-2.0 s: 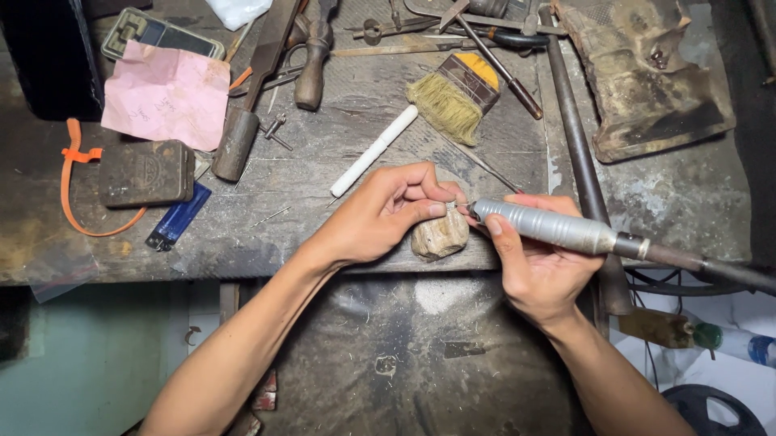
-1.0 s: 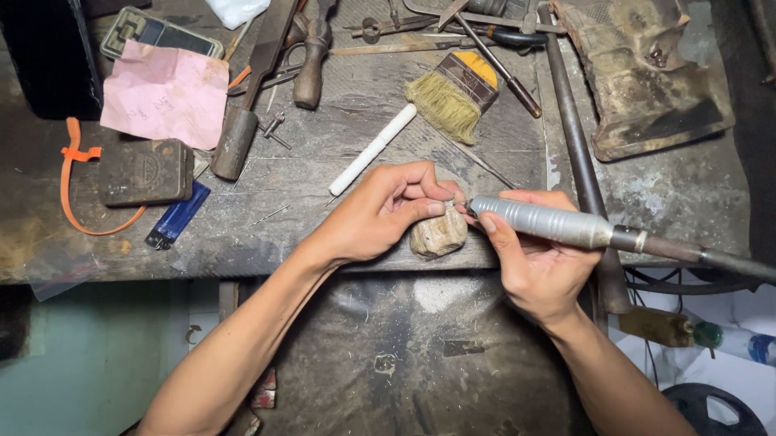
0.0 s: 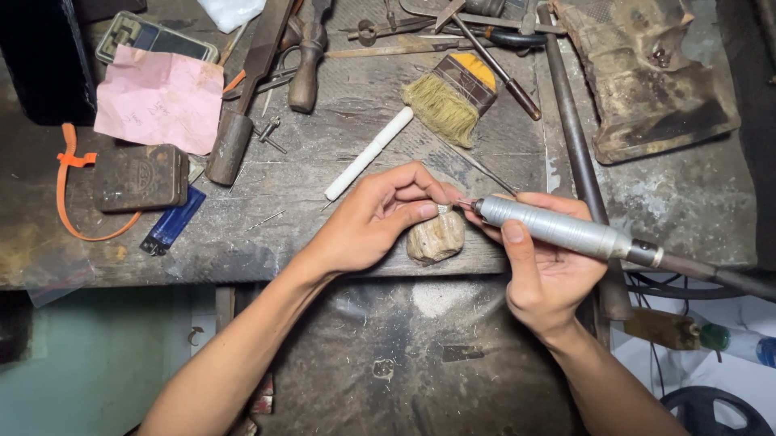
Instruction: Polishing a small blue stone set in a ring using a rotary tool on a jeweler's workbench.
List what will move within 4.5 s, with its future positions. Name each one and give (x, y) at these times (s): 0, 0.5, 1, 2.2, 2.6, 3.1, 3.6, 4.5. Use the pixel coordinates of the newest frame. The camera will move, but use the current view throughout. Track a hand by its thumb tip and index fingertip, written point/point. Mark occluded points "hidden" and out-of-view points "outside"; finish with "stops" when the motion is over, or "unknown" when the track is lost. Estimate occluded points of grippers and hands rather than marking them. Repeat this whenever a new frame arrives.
silver rotary tool handpiece: (559, 229) (555, 227) (564, 220) (560, 211) (561, 213) (555, 212) (549, 226) (570, 218)
silver ring with blue stone: (443, 210) (440, 202) (440, 202) (429, 195) stops
white stick: (369, 154) (369, 154) (369, 154) (369, 154) (369, 154) (394, 154) (441, 203) (335, 111)
left hand: (439, 206)/(444, 206) (432, 191)/(450, 191) (432, 192)/(450, 194) (439, 210)/(433, 183) (411, 189)/(417, 148) (395, 165)/(391, 156) (434, 207)/(443, 199) (399, 178)/(418, 166)
right hand: (506, 221)/(524, 199) (508, 219)/(520, 198) (516, 213)/(530, 189) (527, 201)/(527, 179) (525, 203)/(524, 181) (519, 205)/(519, 183) (509, 218)/(514, 195) (534, 204)/(542, 185)

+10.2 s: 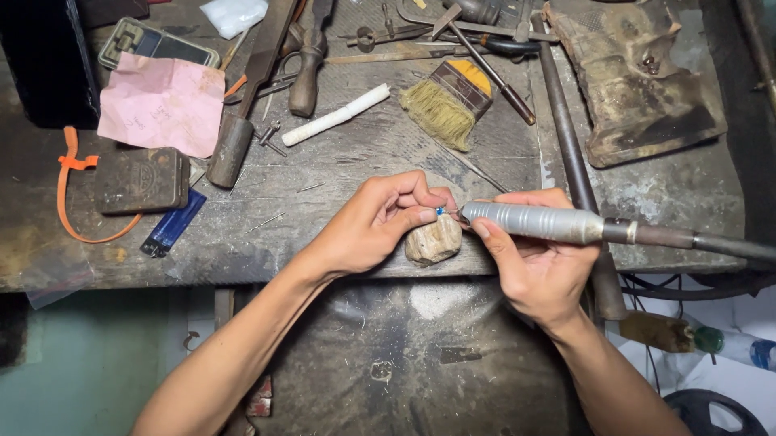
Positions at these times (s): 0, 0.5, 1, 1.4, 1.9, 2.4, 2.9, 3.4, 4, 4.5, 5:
silver rotary tool handpiece: (541, 223) (551, 227) (560, 228) (559, 222) (557, 221) (562, 214) (557, 216) (549, 231) (566, 217) (555, 220) (547, 228)
silver ring with blue stone: (440, 211) (441, 210) (440, 208) (441, 201) (438, 198) (417, 195) (417, 195) (417, 195) (417, 195) (441, 211) (444, 212)
white stick: (336, 115) (336, 115) (336, 115) (336, 115) (336, 115) (336, 115) (343, 125) (439, 186) (354, 137) (339, 135) (339, 135)
left hand: (436, 213)/(436, 215) (434, 211)/(439, 208) (432, 210)/(443, 206) (435, 200)/(446, 188) (432, 199)/(447, 190) (409, 173)/(421, 158) (340, 143)/(325, 97) (429, 204)/(436, 173) (360, 160)/(365, 129) (433, 208)/(452, 188) (437, 213)/(441, 211)
right hand: (483, 216)/(509, 204) (501, 216)/(524, 206) (500, 215)/(525, 200) (508, 215)/(530, 196) (508, 213)/(530, 197) (515, 209)/(536, 192) (510, 212)/(530, 193) (491, 221)/(512, 203) (527, 204)/(542, 189) (510, 213)/(522, 200) (507, 220)/(523, 208)

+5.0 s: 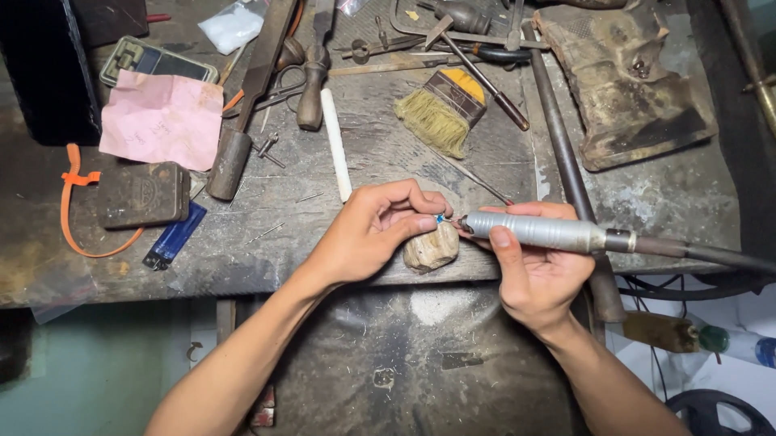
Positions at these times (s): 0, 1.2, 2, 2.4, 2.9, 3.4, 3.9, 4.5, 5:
silver rotary tool handpiece: (541, 233) (537, 234) (536, 233) (536, 233) (536, 233) (536, 233) (532, 232) (543, 237) (560, 240)
right hand: (502, 226)/(517, 214) (472, 228)/(496, 215) (472, 228)/(496, 214) (477, 228)/(499, 210) (473, 230)/(494, 213) (476, 229)/(495, 211) (465, 230)/(487, 211) (475, 231)/(495, 210) (493, 228)/(515, 210)

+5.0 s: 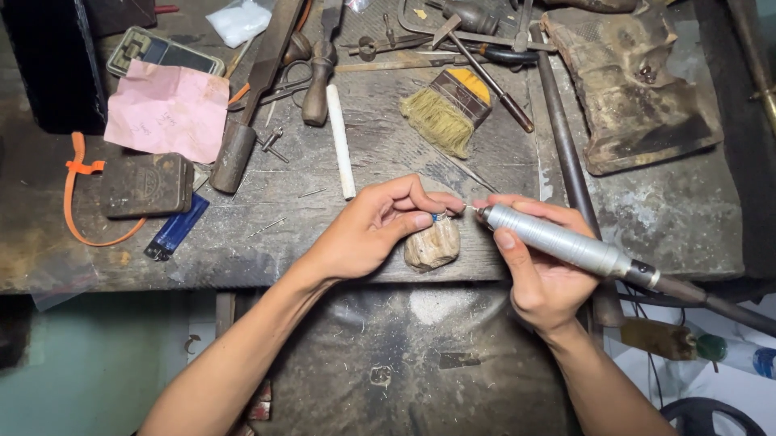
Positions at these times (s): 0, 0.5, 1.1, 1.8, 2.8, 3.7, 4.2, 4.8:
silver rotary tool handpiece: (561, 242) (564, 236) (576, 227) (566, 223) (536, 246) (569, 222) (546, 233) (545, 232)
silver ring with blue stone: (438, 217) (437, 216) (438, 215) (412, 198) hidden (417, 204) (441, 219) (443, 217)
white stick: (341, 142) (341, 142) (341, 142) (341, 142) (442, 200) (327, 135) stops
left hand: (432, 217)/(439, 215) (430, 218)/(437, 209) (432, 219)/(438, 206) (412, 207)/(425, 180) (432, 218)/(442, 193) (411, 206)/(436, 189) (436, 220)/(442, 218) (440, 219)/(447, 214)
right hand: (495, 229)/(517, 211) (508, 221)/(521, 203) (523, 215)/(531, 194) (520, 213)/(527, 189) (475, 245)/(493, 218) (535, 214)/(563, 191) (497, 225)/(511, 208) (499, 222)/(515, 208)

